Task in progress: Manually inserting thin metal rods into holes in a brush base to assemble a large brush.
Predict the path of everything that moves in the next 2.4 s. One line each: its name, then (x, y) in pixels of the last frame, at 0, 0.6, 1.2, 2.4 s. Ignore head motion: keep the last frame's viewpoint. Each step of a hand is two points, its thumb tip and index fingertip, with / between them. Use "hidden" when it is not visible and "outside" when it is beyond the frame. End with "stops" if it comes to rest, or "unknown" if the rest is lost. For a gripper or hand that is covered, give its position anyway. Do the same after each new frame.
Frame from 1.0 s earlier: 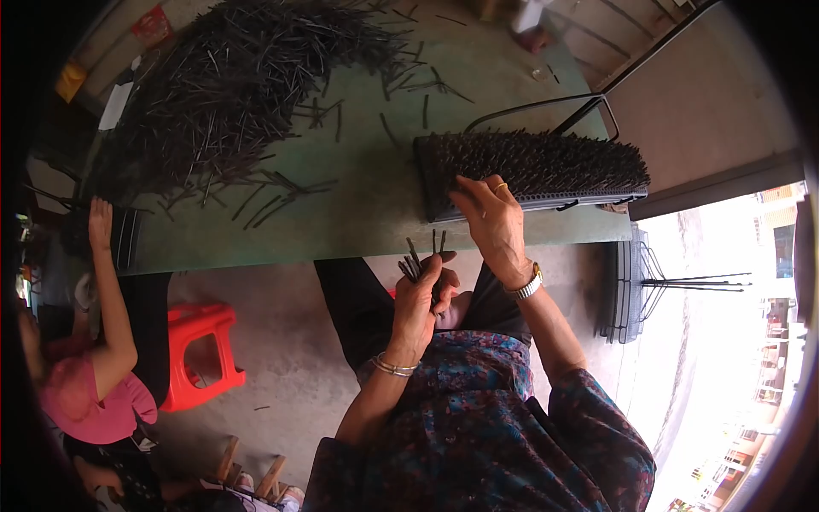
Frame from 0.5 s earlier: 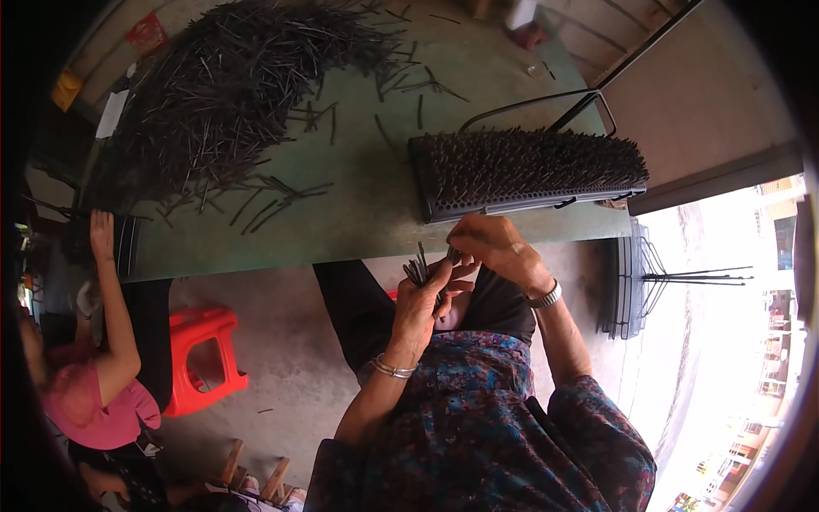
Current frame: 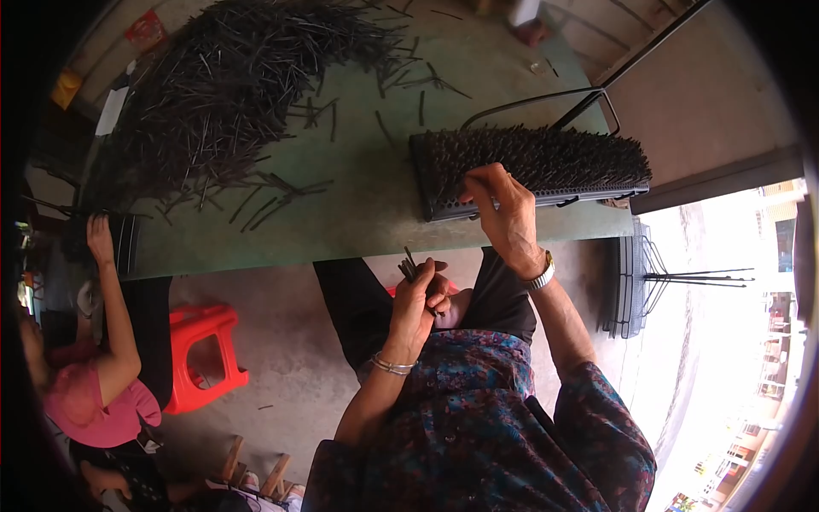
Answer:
large brush base with black bristles and wire handle: (530, 169) (530, 169) (530, 169) (522, 184)
small bunch of thin black rods: (411, 268) (353, 249) (288, 167) hidden
left hand: (427, 259)/(443, 266) (370, 240)/(372, 250) (295, 169)/(275, 163) (399, 196)/(398, 211)
right hand: (472, 183)/(474, 178) (467, 183)/(464, 174) (454, 193)/(454, 181) (615, 104)/(588, 92)

